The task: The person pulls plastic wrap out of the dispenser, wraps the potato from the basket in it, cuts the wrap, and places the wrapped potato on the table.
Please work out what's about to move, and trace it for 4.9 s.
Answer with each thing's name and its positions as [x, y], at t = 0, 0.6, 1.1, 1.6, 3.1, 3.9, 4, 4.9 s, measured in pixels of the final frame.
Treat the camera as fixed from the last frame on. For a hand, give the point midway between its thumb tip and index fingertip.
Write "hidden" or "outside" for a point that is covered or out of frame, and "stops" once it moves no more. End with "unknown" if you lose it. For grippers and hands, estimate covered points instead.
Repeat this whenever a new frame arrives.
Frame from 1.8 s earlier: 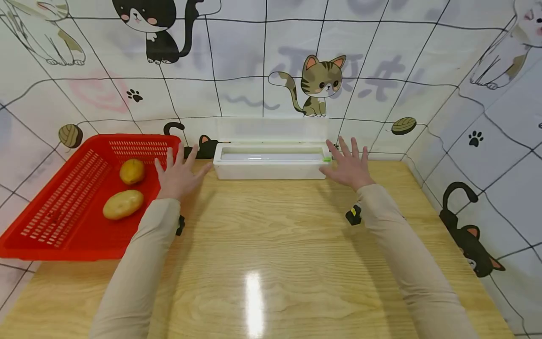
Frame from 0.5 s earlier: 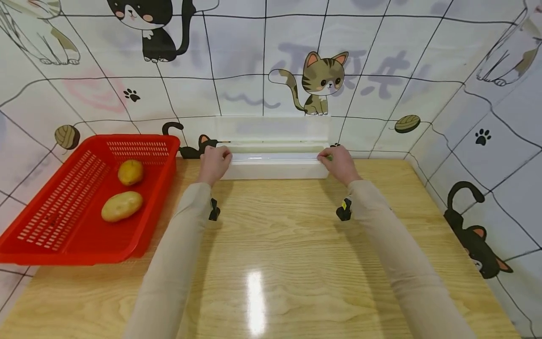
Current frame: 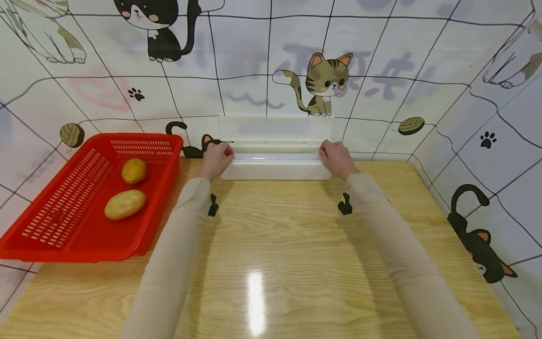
clear plastic wrap sheet: [276, 155] [275, 155] [275, 152] [275, 150] [275, 136] [276, 128] [276, 127] [276, 117]
left hand: [237, 156] [233, 151] [231, 147] [231, 138] [225, 111] [222, 92] [221, 90] [214, 67]
right hand: [324, 152] [323, 155] [324, 148] [324, 142] [332, 119] [336, 99] [336, 97] [341, 72]

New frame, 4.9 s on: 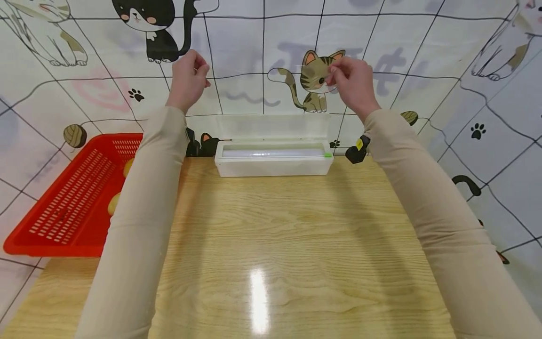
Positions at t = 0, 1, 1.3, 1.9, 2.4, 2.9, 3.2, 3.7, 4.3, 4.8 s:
clear plastic wrap sheet: [272, 114] [271, 102] [272, 103] [272, 110] [268, 133] [272, 163] [274, 186] [276, 209] stops
left hand: [210, 66] [204, 36] [201, 35] [201, 43] [189, 96] [199, 160] [208, 198] [217, 250] [221, 265] [219, 264]
right hand: [333, 68] [345, 43] [346, 42] [357, 54] [357, 104] [367, 164] [360, 202] [345, 246] [337, 264] [336, 266]

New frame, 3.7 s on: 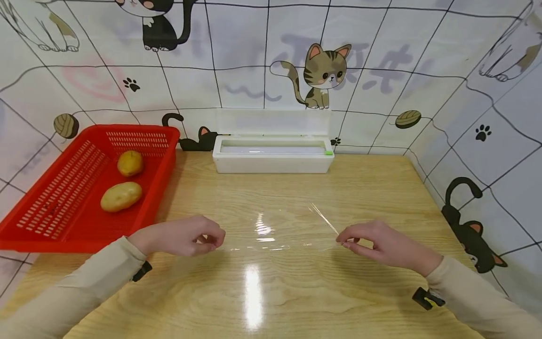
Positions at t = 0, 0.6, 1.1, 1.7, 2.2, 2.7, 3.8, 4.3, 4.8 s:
left hand: [214, 249] [218, 263] [217, 263] [218, 262] [212, 263] [213, 237] [139, 162] unknown
right hand: [345, 246] [336, 264] [335, 266] [331, 266] [333, 264] [333, 253] stops

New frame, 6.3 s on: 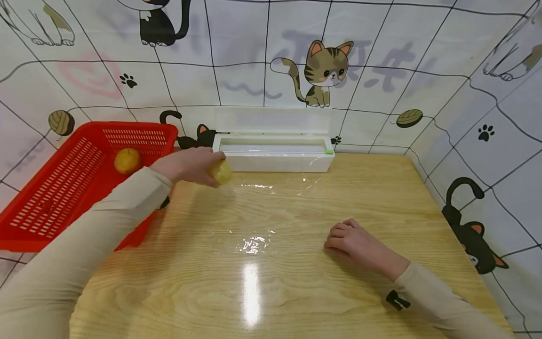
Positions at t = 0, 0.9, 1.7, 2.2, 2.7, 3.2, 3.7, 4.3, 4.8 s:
clear plastic wrap sheet: [271, 211] [274, 228] [275, 231] [276, 232] [273, 200] stops
pale oval potato: [218, 172] [276, 212] [275, 215] stops
left hand: [223, 176] [283, 214] [285, 217] [279, 207] [236, 232] [235, 244] [226, 227] [224, 223] [225, 222]
right hand: [331, 251] [332, 251] [329, 250] [329, 249] [329, 236] [329, 218] [328, 213] stops

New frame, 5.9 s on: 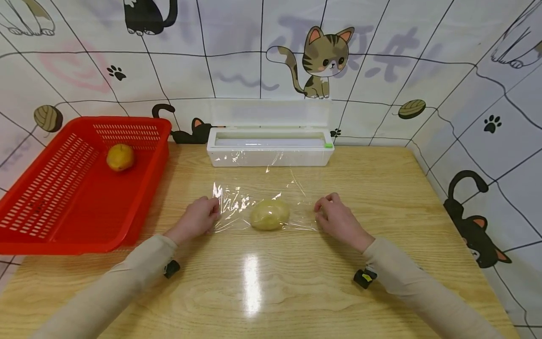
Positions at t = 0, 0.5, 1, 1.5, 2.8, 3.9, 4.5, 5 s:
clear plastic wrap sheet: [269, 195] [269, 195] [269, 193] [270, 194] [270, 185] [270, 179] stops
pale oval potato: [269, 215] [269, 215] [269, 215] [269, 215] [271, 205] [270, 195] [269, 189] [269, 186]
left hand: [220, 215] [229, 215] [222, 216] [218, 214] [269, 206] [271, 196] [270, 190] [271, 184]
right hand: [320, 214] [321, 215] [323, 219] [322, 220] [280, 207] [275, 194] [278, 191] [275, 184]

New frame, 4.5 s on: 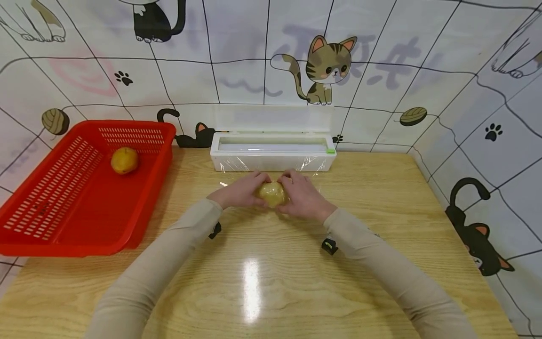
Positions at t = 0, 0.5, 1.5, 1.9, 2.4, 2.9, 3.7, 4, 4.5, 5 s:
clear plastic wrap sheet: [273, 182] [273, 180] [275, 178] [273, 177] [280, 179] [259, 181] stops
pale oval potato: [272, 194] [272, 191] [274, 185] [271, 184] [272, 183] [267, 183] stops
left hand: [273, 195] [274, 189] [276, 179] [274, 176] [272, 175] [287, 168] [333, 153] [333, 153] [331, 154] [328, 155]
right hand: [280, 196] [278, 189] [284, 183] [279, 184] [312, 160] [326, 155] [330, 153] stops

